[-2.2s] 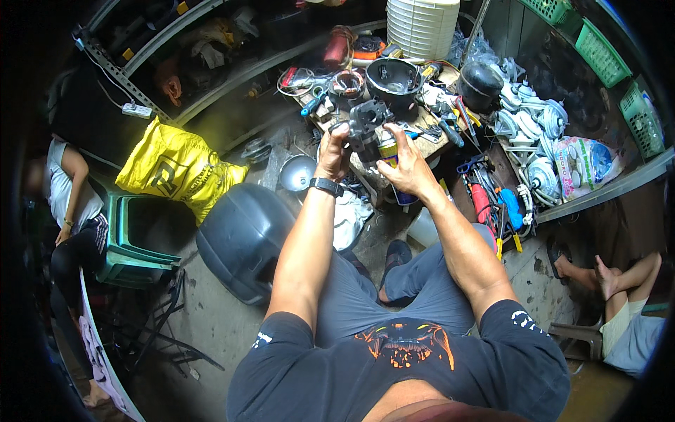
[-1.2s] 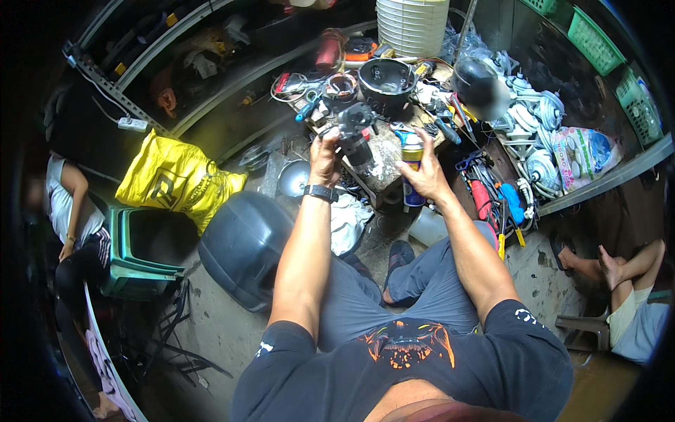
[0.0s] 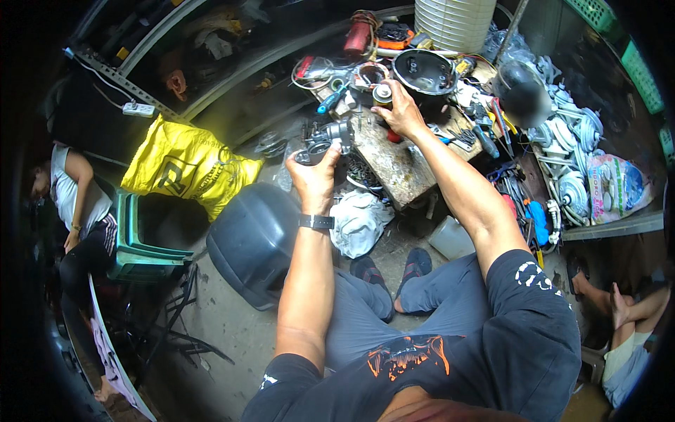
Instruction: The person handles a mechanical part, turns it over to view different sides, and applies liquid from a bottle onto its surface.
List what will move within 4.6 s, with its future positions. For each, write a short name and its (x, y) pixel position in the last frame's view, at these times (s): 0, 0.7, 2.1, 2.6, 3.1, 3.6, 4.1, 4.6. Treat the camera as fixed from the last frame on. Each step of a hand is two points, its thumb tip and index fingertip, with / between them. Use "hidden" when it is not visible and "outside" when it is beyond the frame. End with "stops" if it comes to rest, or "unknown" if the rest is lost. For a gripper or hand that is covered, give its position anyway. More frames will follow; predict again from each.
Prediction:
metal compressor pump with cylindrical rotor: (326, 140) (342, 145) (402, 146) (408, 157) (394, 149) (400, 151) (396, 157) (383, 154)
red spray can cap: (393, 136) (394, 131) (382, 85) stops
left hand: (337, 144)/(304, 148) (352, 150)/(316, 148) (373, 150)/(390, 139) (374, 164)/(398, 144) (361, 157)/(379, 136) (369, 154)/(387, 140) (361, 159)/(384, 145) (347, 166)/(377, 143)
right hand: (372, 107)/(384, 79) (392, 135)/(395, 121) (401, 184)/(420, 159) (415, 192)/(424, 163) (413, 182)/(422, 160) (407, 186)/(425, 157) (432, 169)/(409, 172) (442, 159)/(410, 165)

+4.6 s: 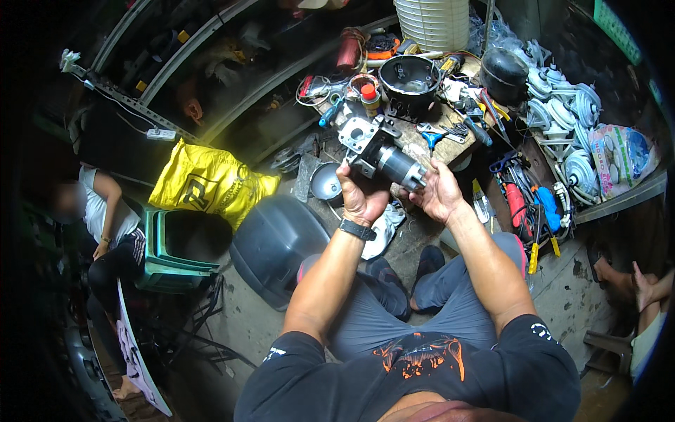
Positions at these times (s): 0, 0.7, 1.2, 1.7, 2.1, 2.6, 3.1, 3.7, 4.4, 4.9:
metal compressor pump with cylindrical rotor: (376, 152) (378, 153) (386, 153) (391, 169) (391, 172) (396, 181) (405, 186) (406, 182) (399, 178) (405, 181)
left hand: (340, 165)/(368, 143) (339, 168)/(371, 145) (337, 163)/(379, 146) (361, 160)/(393, 162) (363, 159)/(391, 170) (376, 167)/(391, 172) (388, 174)/(402, 180) (389, 169)/(401, 178) (378, 164)/(391, 170) (388, 167)/(399, 175)
right hand: (432, 151)/(405, 161) (404, 174)/(405, 158) (399, 186)/(414, 156) (417, 190)/(400, 173) (416, 192)/(401, 184) (442, 161)/(433, 170) (420, 204)/(424, 182) (426, 190)/(423, 183) (423, 197)/(428, 173) (424, 202)/(427, 176)

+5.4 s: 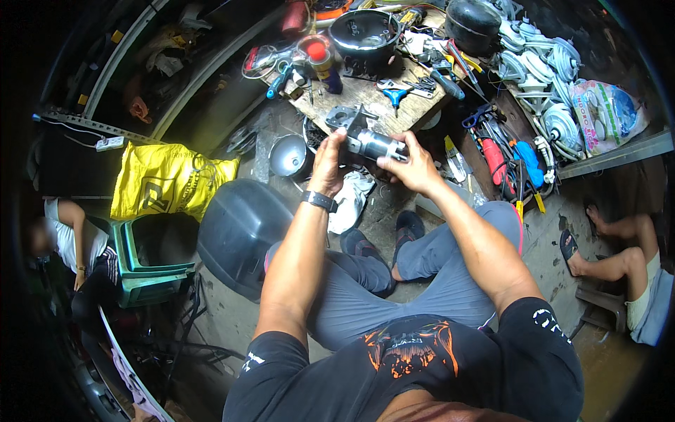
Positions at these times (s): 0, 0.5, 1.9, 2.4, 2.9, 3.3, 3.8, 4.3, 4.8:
left hand: (341, 131)/(349, 134) (334, 124)/(349, 127) stops
right hand: (384, 160)/(393, 143) (405, 129)/(384, 151) (380, 148)/(384, 141) (378, 153)/(388, 141) (386, 143)/(385, 145) (374, 164)/(382, 135) (385, 139)/(381, 142) (390, 136)/(386, 139) (402, 130)/(390, 149)

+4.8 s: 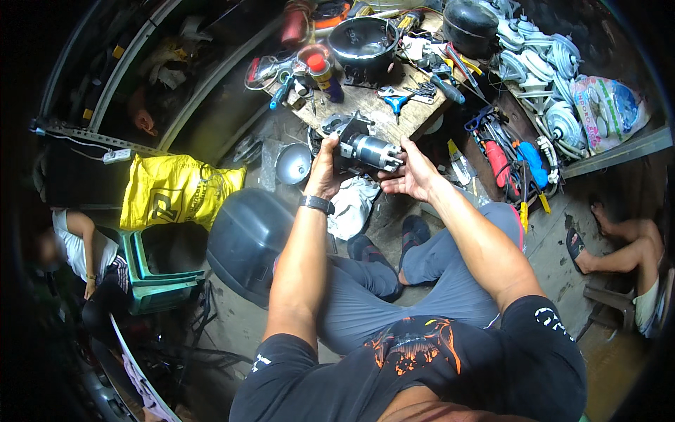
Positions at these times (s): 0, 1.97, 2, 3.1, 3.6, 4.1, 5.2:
right hand: (402, 137)/(391, 157) (378, 167)/(384, 144) (376, 166)/(384, 144) (376, 167)/(385, 135) (375, 153)/(381, 148) (381, 150)/(384, 144) (370, 162)/(386, 128)

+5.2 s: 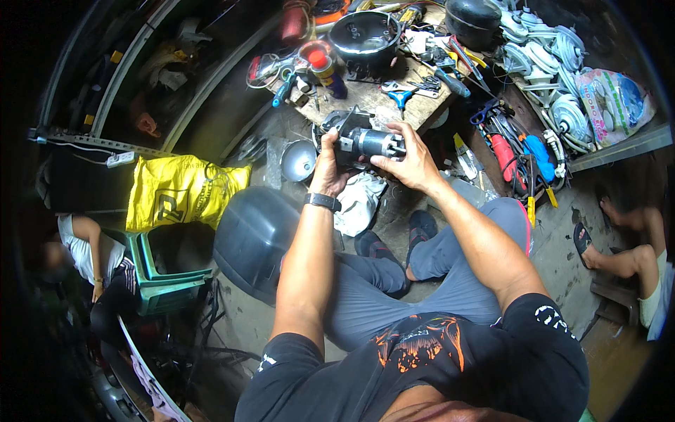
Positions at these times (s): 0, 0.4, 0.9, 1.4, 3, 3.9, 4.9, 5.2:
metal compressor pump with cylindrical rotor: (359, 139) (356, 138) (359, 134) (359, 134) (364, 133) (374, 131) (376, 130) (368, 131)
left hand: (332, 129)/(351, 132) (324, 139)/(353, 132) (376, 154)/(330, 130) (367, 158)/(328, 128) (364, 156)/(336, 117) (367, 156)/(344, 113) stops
right hand: (376, 157)/(391, 123) (376, 137)/(358, 111) (386, 139)/(373, 115) (376, 138)/(375, 107) (389, 149)/(385, 115) (398, 112)/(404, 124) (404, 108)/(400, 130) (404, 149)/(389, 133)

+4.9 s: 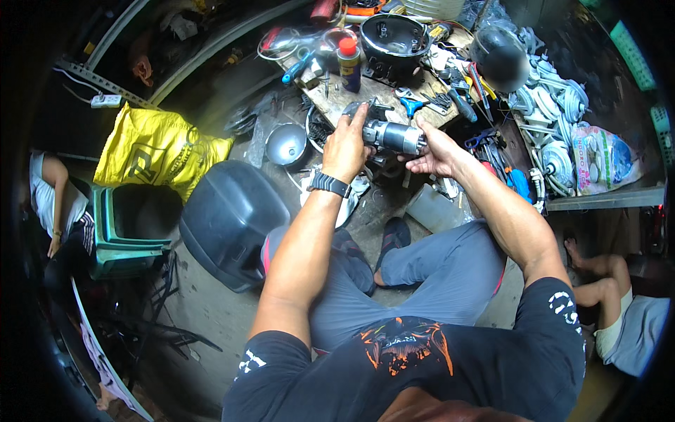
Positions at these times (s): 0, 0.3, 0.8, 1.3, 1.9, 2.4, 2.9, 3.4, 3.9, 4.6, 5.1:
left hand: (367, 153)/(363, 105) (364, 153)/(360, 106) (367, 151)/(362, 104) (371, 152)/(370, 103) (370, 150)/(370, 103) (363, 146)/(350, 130) (358, 154)/(350, 137) (360, 155)/(353, 134) (379, 153)/(355, 135) (387, 149)/(351, 141) (387, 152)/(353, 137)
right hand: (415, 118)/(403, 138) (407, 157)/(398, 138) (425, 122)/(409, 153) (424, 120)/(407, 141) (420, 133)/(407, 143) (415, 148)/(402, 149) (406, 161)/(399, 160) (415, 156)/(394, 164) (412, 160)/(403, 158) (407, 164)/(412, 152) (408, 154)/(405, 150)

